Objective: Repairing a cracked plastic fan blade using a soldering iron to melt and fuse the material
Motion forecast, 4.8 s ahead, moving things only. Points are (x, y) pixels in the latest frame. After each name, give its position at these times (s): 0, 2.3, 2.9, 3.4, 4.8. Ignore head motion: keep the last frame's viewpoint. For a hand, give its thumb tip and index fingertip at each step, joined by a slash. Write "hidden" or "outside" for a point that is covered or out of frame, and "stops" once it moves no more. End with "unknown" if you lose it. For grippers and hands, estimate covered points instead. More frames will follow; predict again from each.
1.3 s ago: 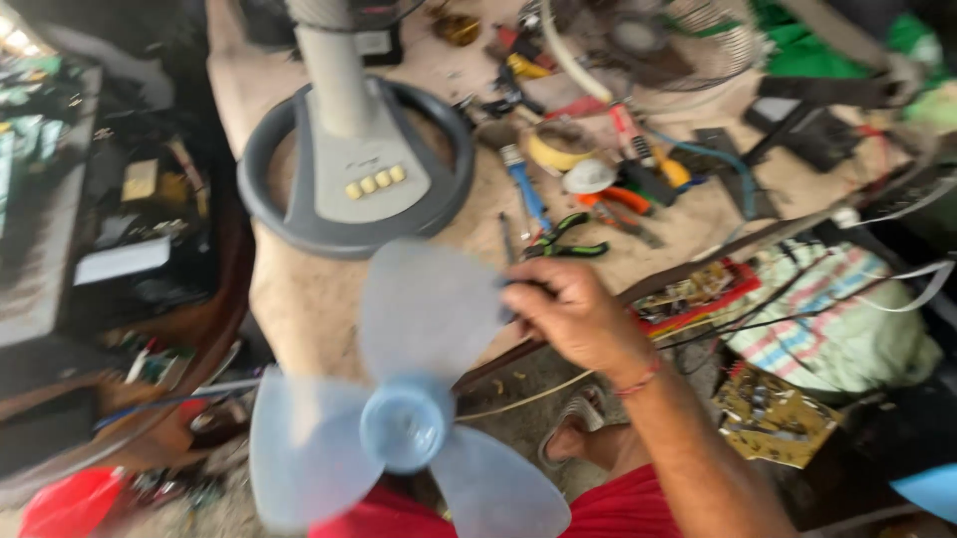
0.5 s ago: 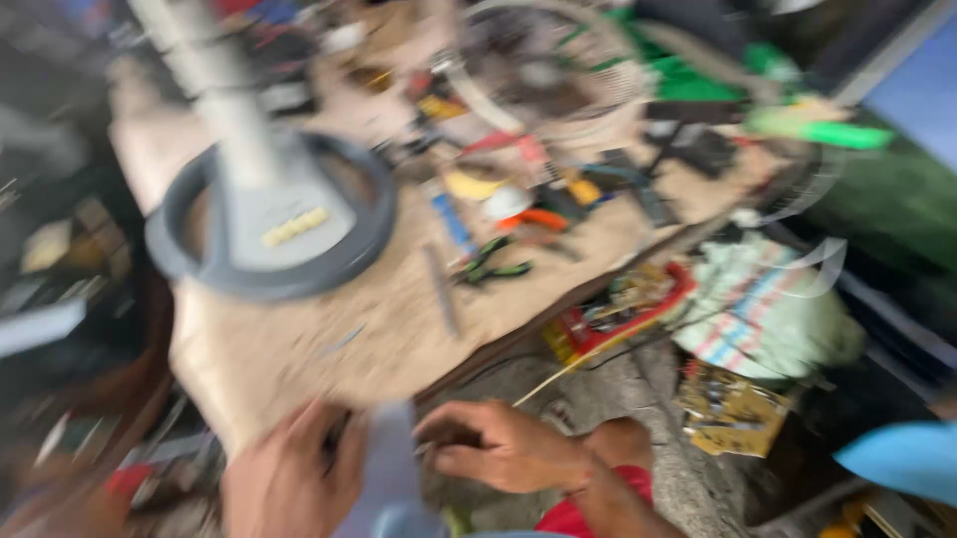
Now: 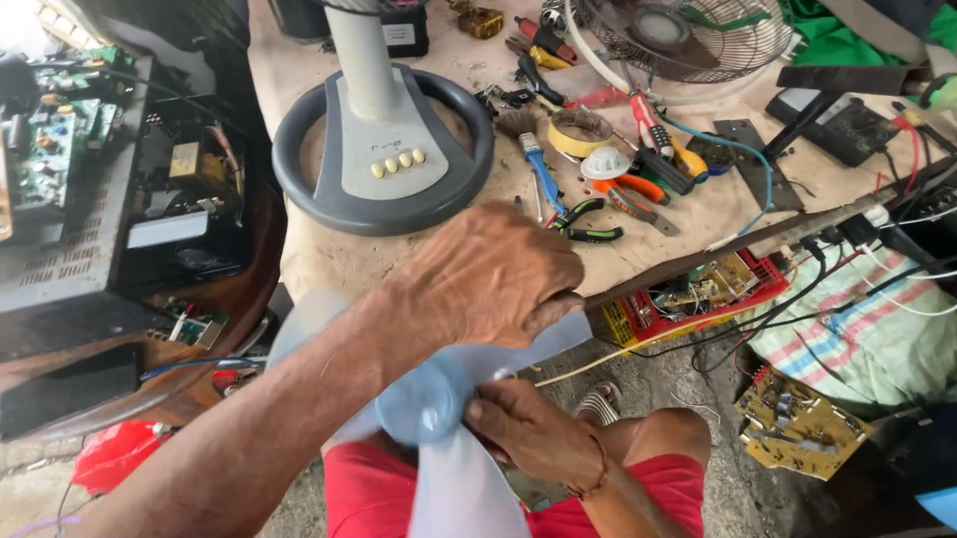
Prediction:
translucent blue three-blade fan propeller: (422, 398) (411, 265) (376, 248) (374, 232) (360, 233)
green-handled soldering iron: (939, 90) hidden (581, 417) (473, 379) (422, 342)
left hand: (584, 299)/(533, 294) (298, 289)/(290, 285) (264, 276)/(279, 241) (307, 272)/(276, 250) (299, 276)/(269, 253)
right hand: (469, 406)/(480, 438) (815, 341)/(773, 373) (628, 459)/(613, 420) (495, 416)/(508, 377) (453, 380)/(465, 345)

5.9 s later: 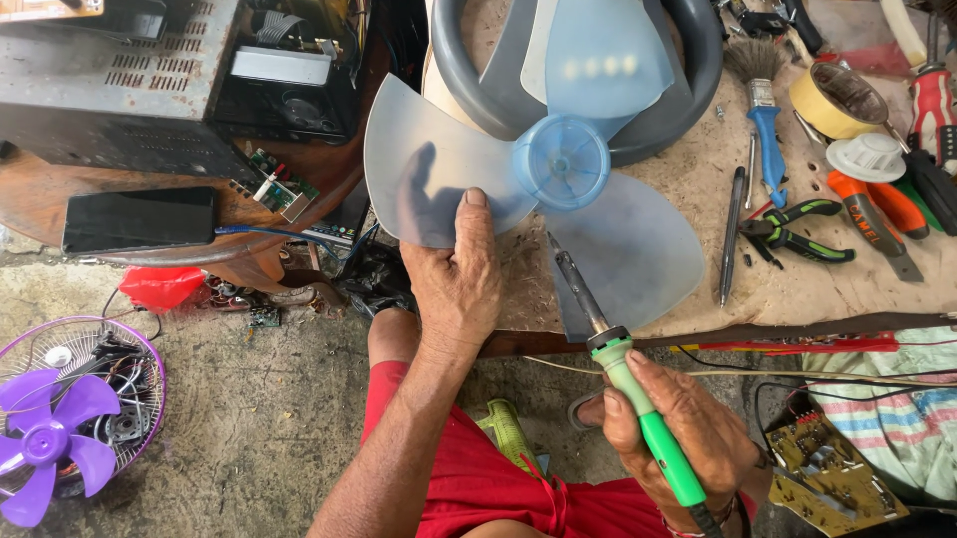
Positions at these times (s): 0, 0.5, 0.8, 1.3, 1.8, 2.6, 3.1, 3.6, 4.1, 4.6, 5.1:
green-handled soldering iron: (613, 353) (619, 371) (649, 405) (653, 471) (647, 472) (640, 472) (634, 470) (633, 469) (632, 469) (634, 463) (633, 459)
right hand: (615, 390)/(637, 357) (612, 404)/(642, 372) (656, 465)/(681, 416) (667, 516)/(683, 474) (656, 518)/(673, 476) (649, 513)/(666, 477) (643, 509)/(657, 478) (643, 508)/(655, 477) (642, 514)/(657, 480) (646, 507)/(660, 472) (646, 500)/(659, 467)

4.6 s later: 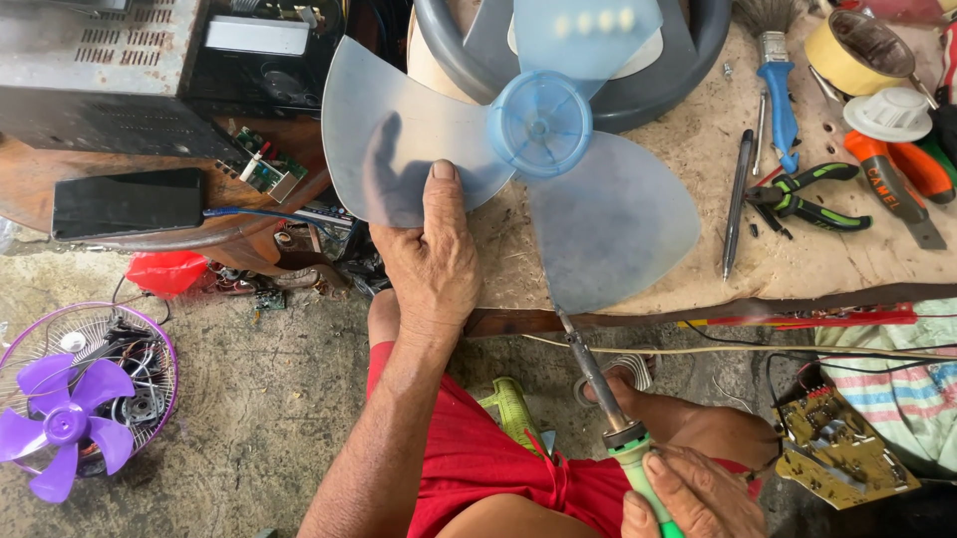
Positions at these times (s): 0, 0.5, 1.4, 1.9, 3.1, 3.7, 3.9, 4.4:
green-handled soldering iron: (630, 444) (627, 438) (621, 428) (620, 425) (636, 451) (634, 447) (633, 447) outside
right hand: (641, 488)/(655, 454) (641, 482)/(654, 449) (636, 470)/(649, 438) (631, 465)/(650, 432) (662, 500)/(658, 503) (644, 492)/(662, 455) (640, 494)/(656, 456) outside

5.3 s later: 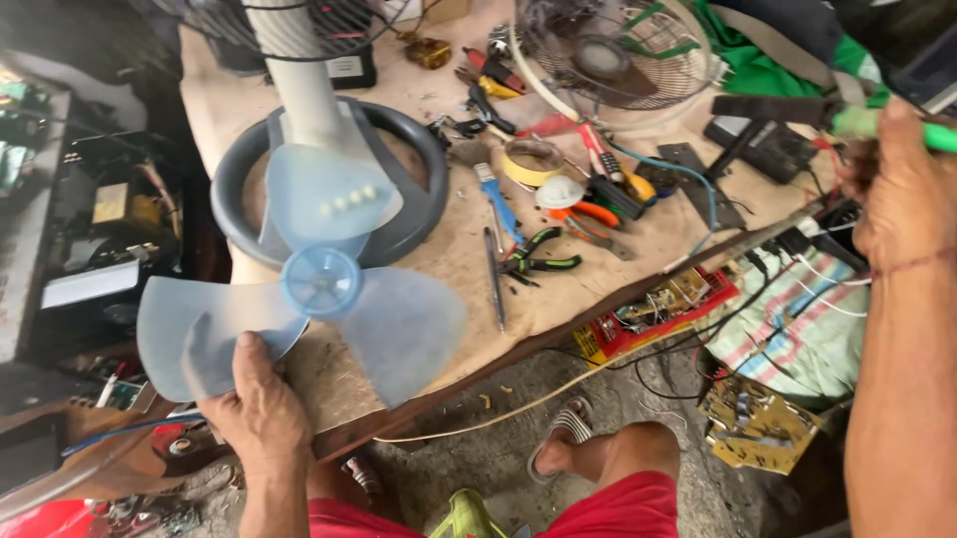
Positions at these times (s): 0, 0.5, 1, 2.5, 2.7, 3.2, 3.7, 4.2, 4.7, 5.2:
translucent blue three-blade fan propeller: (321, 282) (310, 284) (157, 289) (229, 381) (268, 368) (319, 358) (314, 493) (398, 536) outside outside
flat metal cutter blade: (613, 247) (618, 241) (621, 236) (487, 347) (506, 339) (523, 245) (416, 257) (530, 356) (507, 380) (511, 382)
left hand: (244, 334)/(203, 316) (232, 345)/(191, 325) (95, 384)/(97, 299) outside outside/(247, 475) (297, 496)/(326, 459) (356, 391)/(312, 414) (349, 434)/(373, 408) (377, 476)/(395, 452) (385, 470)/(404, 446)
right hand: (893, 101)/(873, 125) (572, 225)/(557, 216) (612, 256)/(629, 232) (448, 372)/(442, 334) (457, 366)/(439, 348) (477, 282)/(477, 288) (409, 308)/(393, 339) (541, 353)/(498, 371) (510, 394)/(495, 399) (517, 395)/(507, 387)

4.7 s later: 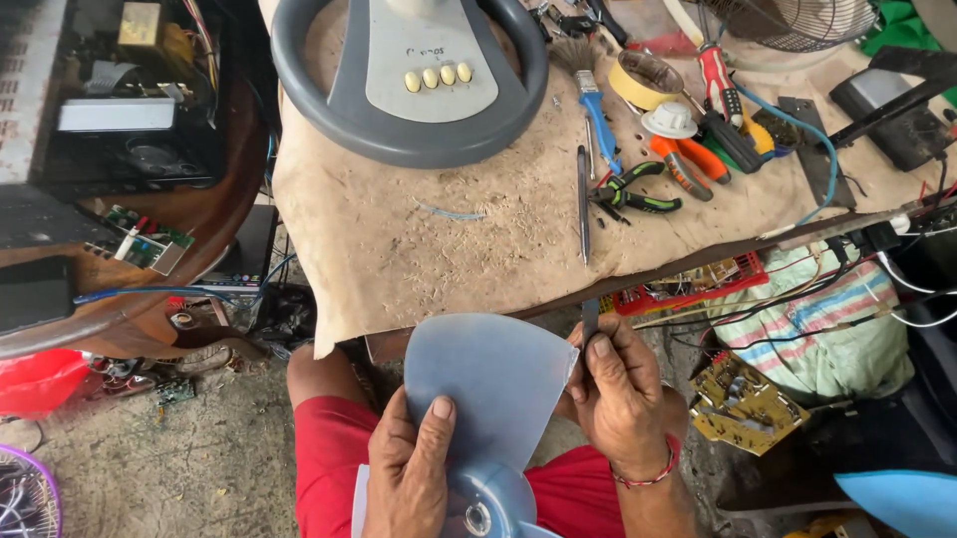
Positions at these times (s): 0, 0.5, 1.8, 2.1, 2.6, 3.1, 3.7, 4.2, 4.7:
flat metal cutter blade: (589, 326) (582, 328) (581, 348) (581, 363) (582, 341) (586, 365) (579, 357) (579, 370) (580, 375)
left hand: (442, 399)/(456, 377) (450, 395)/(465, 373) (453, 397)/(467, 374) (455, 398)/(466, 377) (463, 400)/(468, 381) (461, 401)/(472, 379) (457, 405)/(465, 382) (461, 400)/(471, 383) (466, 403)/(474, 387)
right hand: (599, 342)/(576, 344) (594, 344)/(580, 334) (595, 365)/(586, 351) (594, 374)/(585, 365) (595, 358)/(584, 351) (598, 382)/(589, 360) (595, 370)/(586, 369) (594, 391)/(584, 373) (591, 394)/(583, 394)

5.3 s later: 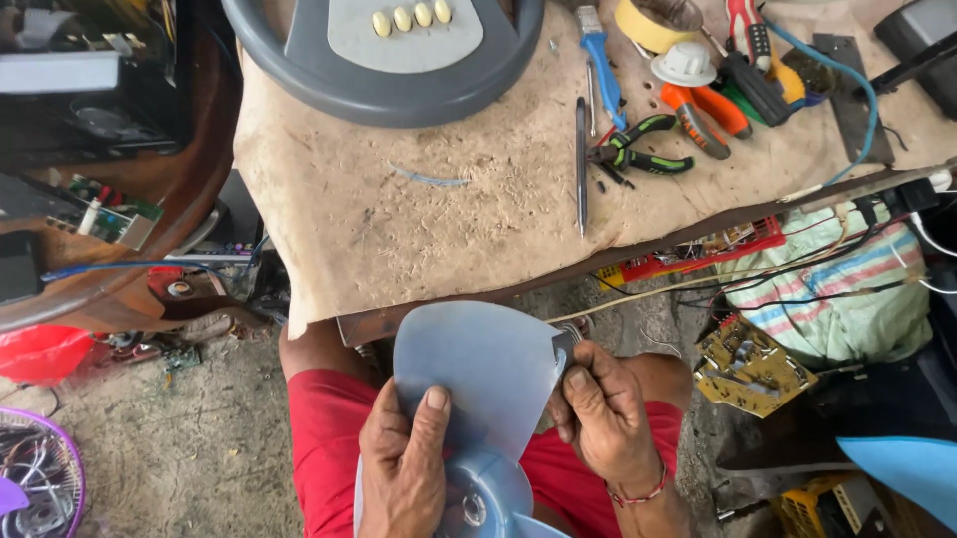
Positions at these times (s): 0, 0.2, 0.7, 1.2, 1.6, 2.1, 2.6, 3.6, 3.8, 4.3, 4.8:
translucent blue three-blade fan propeller: (481, 498) (475, 500) (485, 502) (470, 474) (498, 482) (505, 498) (502, 485) (505, 478) (505, 482) (516, 473) (519, 474)
flat metal cutter blade: (564, 353) (560, 356) (569, 365) (590, 350) (567, 366) (544, 398) (549, 355) (553, 357) (685, 227) (554, 381) (617, 348)
left hand: (439, 391)/(443, 401) (433, 391)/(420, 434) (442, 389)/(439, 420) (408, 367)/(419, 343) (451, 378)/(460, 352) (454, 401)/(462, 377) (454, 390)/(468, 385) (456, 391)/(464, 368) (452, 391)/(464, 381) (456, 386)/(452, 365) (462, 390)/(446, 433)
right hand: (577, 379)/(566, 360) (576, 377)/(567, 394) (582, 394)/(571, 382) (586, 360)/(609, 324) (601, 349)/(597, 306) (555, 343)/(557, 322) (577, 347)/(566, 284) (561, 309)/(565, 276) (699, 214)/(684, 181) (564, 387)/(560, 306) (615, 355)/(602, 266)

